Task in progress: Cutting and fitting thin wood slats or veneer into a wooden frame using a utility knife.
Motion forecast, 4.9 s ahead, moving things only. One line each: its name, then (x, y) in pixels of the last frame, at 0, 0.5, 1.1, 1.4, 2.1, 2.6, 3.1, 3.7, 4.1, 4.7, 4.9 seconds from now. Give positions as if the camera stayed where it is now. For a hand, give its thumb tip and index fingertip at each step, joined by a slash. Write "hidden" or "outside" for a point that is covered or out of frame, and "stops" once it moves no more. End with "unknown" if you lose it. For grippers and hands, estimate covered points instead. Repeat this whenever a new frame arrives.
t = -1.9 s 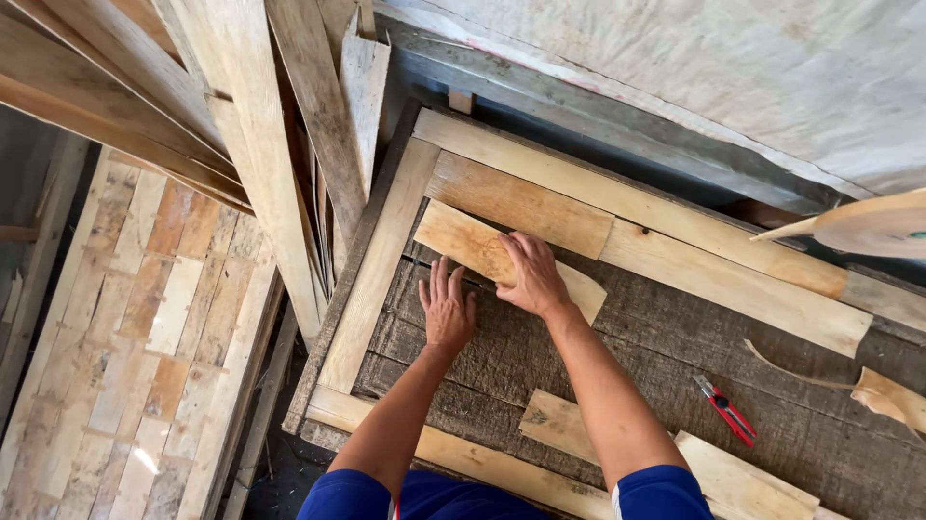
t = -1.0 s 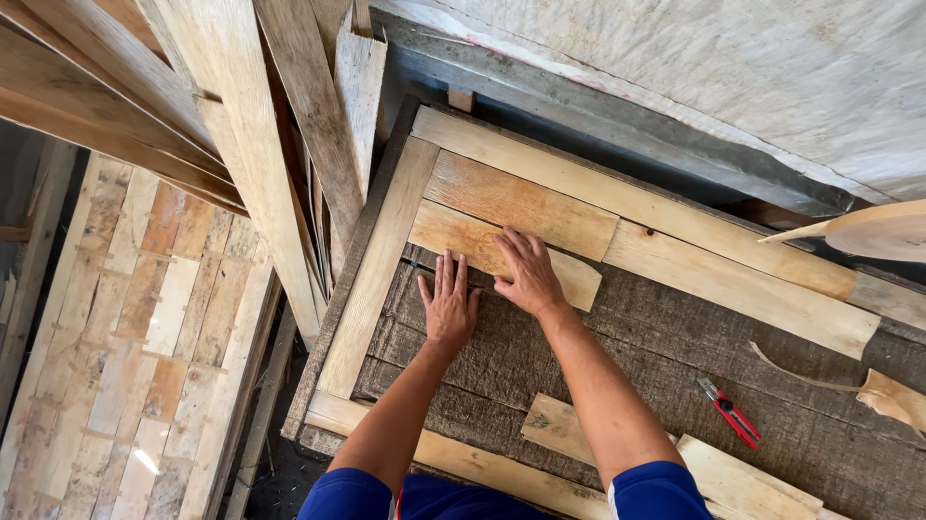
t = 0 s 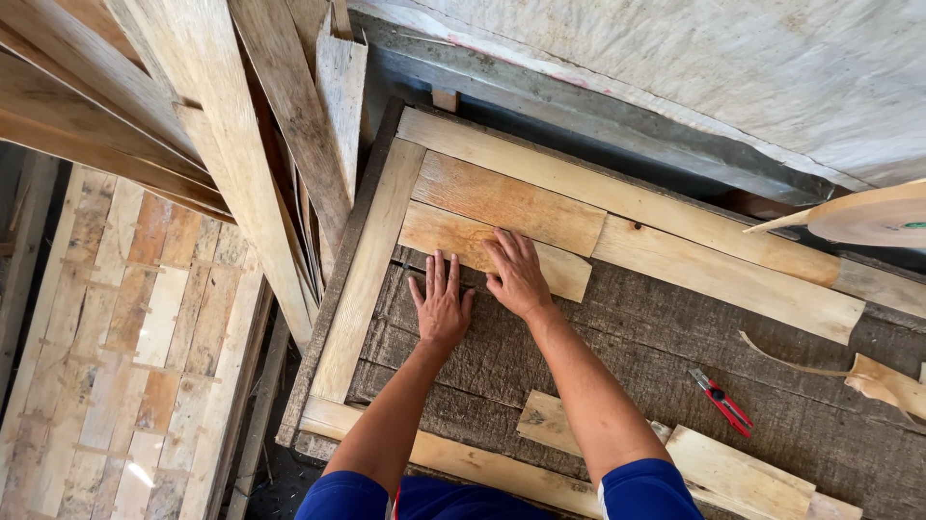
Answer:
red utility knife: (722, 402) (722, 402) (722, 402) (696, 376) (599, 308) (598, 314) (596, 311) (594, 309) (593, 308) (590, 312) (587, 315)
right hand: (488, 277)/(487, 239) (523, 315)/(533, 285) (685, 387)/(717, 365) (697, 390)/(712, 375) (596, 311)/(606, 306) (589, 300)/(590, 310) (584, 301)/(587, 308) stops

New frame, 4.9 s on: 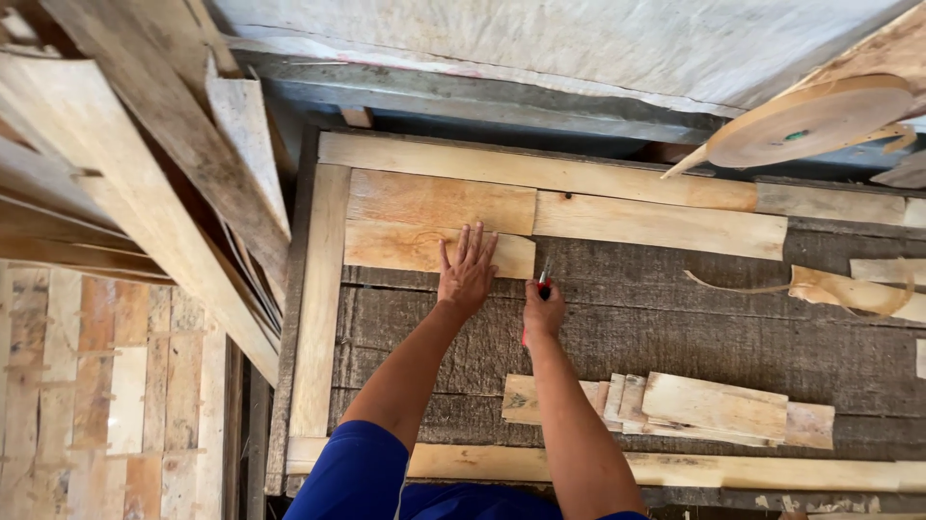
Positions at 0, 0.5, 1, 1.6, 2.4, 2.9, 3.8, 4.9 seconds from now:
red utility knife: (543, 290) (543, 287) (545, 290) (519, 266) (516, 268) (514, 271) hidden (521, 312)
right hand: (529, 280)/(532, 284) (528, 281)/(532, 282) (532, 278)/(535, 285) (514, 282)/(532, 247) (512, 281)/(529, 242) (512, 285)/(527, 247) (510, 291)/(527, 253) (517, 333)/(535, 297)

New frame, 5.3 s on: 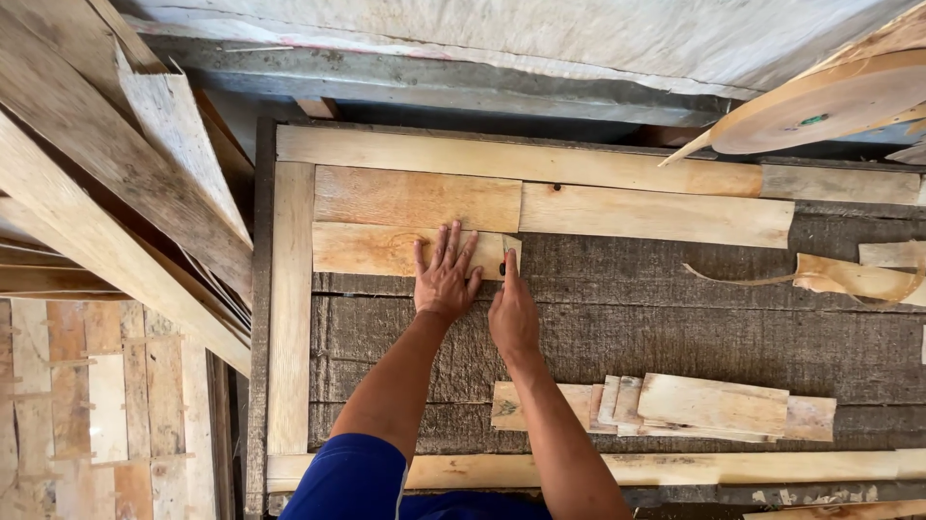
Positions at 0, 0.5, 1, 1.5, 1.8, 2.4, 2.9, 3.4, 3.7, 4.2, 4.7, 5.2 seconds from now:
red utility knife: (503, 269) (501, 267) (500, 287) (500, 306) (499, 319) (498, 268) hidden hidden hidden hidden (501, 268) (500, 266)
right hand: (500, 288)/(516, 250) (496, 287)/(512, 249) (494, 291)/(509, 255) (492, 321)/(508, 281) (497, 340)/(513, 302) (494, 289)/(512, 252) (490, 295)/(508, 255) (491, 303)/(507, 266) (489, 315)/(508, 274) (486, 340)/(507, 299) (498, 287)/(513, 250) (497, 285)/(513, 249)

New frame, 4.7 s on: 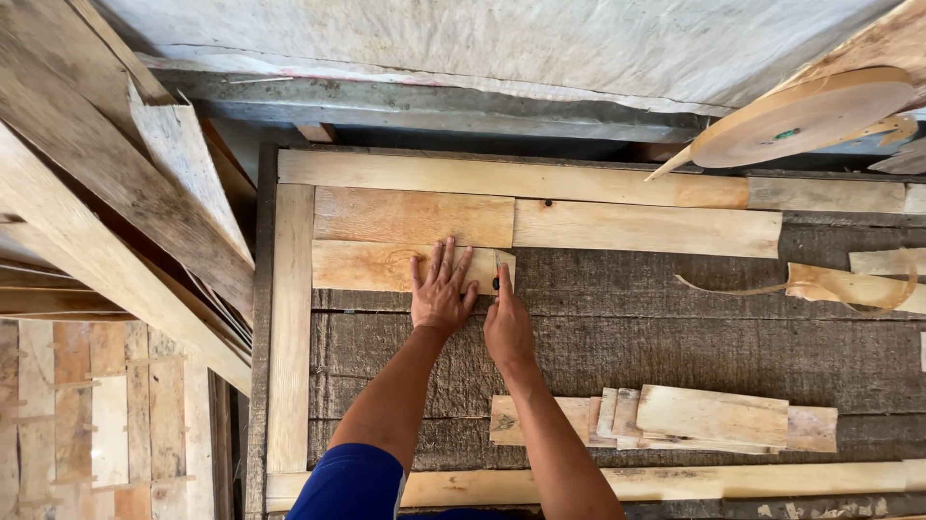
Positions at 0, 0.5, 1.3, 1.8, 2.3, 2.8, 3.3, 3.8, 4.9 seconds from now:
red utility knife: (496, 283) (495, 281) hidden hidden hidden (499, 330) hidden hidden (494, 332)
right hand: (494, 302)/(508, 265) (493, 300)/(508, 264) (489, 327)/(506, 288) (486, 332)/(504, 288) (486, 336)/(503, 296) (495, 349)/(513, 311) (489, 322)/(506, 285) (486, 332)/(505, 292) (491, 356)/(507, 323)

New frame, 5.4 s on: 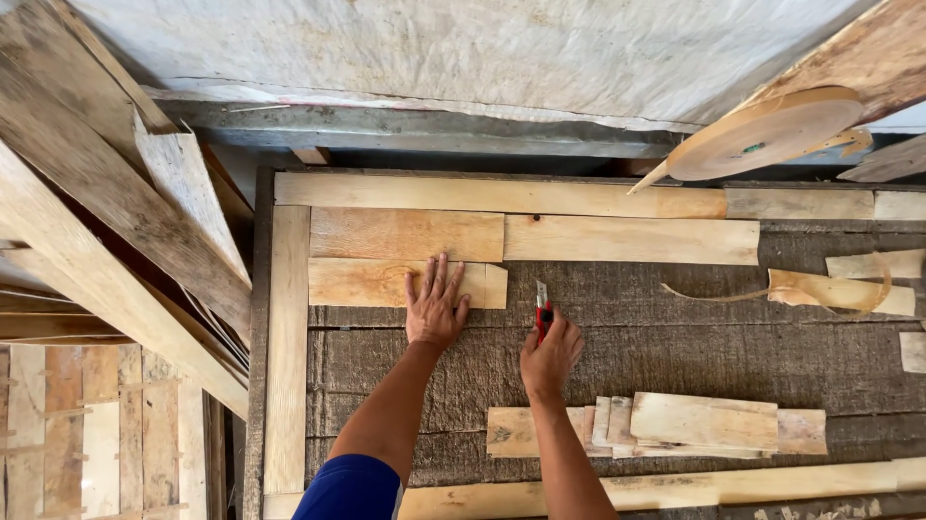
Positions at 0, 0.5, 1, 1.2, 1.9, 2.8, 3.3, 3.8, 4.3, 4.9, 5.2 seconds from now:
small veneer offcut: (496, 286) (495, 287) (527, 278) (519, 253) hidden hidden hidden hidden hidden hidden hidden
left hand: (467, 294)/(461, 261) (467, 295)/(461, 261) (468, 293)/(462, 260) (467, 296)/(461, 262) (461, 294)/(452, 260) (418, 305)/(388, 267) stops
right hand: (535, 329)/(557, 311) (481, 298)/(508, 289) (520, 281)/(520, 284) (519, 259)/(512, 260) (480, 268)/(489, 247) (474, 303)/(484, 285) stops

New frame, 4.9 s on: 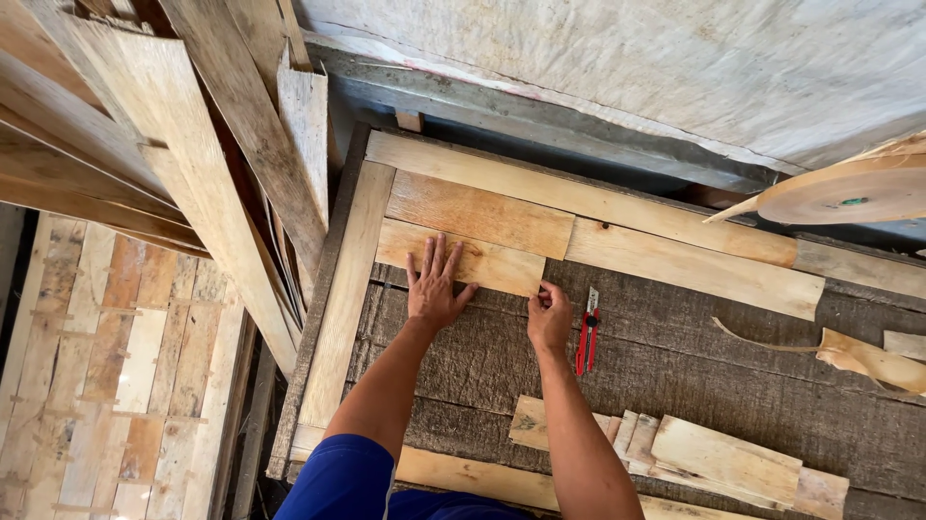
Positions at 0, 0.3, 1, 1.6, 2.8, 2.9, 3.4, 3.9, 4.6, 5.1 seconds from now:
red utility knife: (589, 329) (589, 329) (589, 329) (589, 329) (585, 347) (583, 355) (606, 407) (634, 423) (700, 445) (759, 463)
wide pale veneer piece: (726, 459) (726, 459) (726, 459) (726, 459) (726, 459) (726, 459) (726, 459) (726, 459) (725, 472) (697, 477)
left hand: (477, 284)/(457, 239) (478, 284)/(457, 240) (475, 284)/(455, 241) (480, 286)/(456, 240) (493, 390)/(491, 347) (499, 389)/(492, 349) (553, 421)/(542, 393) (568, 432)/(556, 391) (623, 444)/(618, 424) (639, 408)/(628, 408)
right hand: (532, 295)/(541, 282) (533, 296)/(541, 285) (530, 296)/(538, 288) (530, 295)/(541, 284) (572, 366)/(599, 345) (578, 373)/(594, 361) (603, 420)/(608, 414) (634, 435)/(638, 420) (677, 465)/(711, 442) (736, 469)/(727, 462)

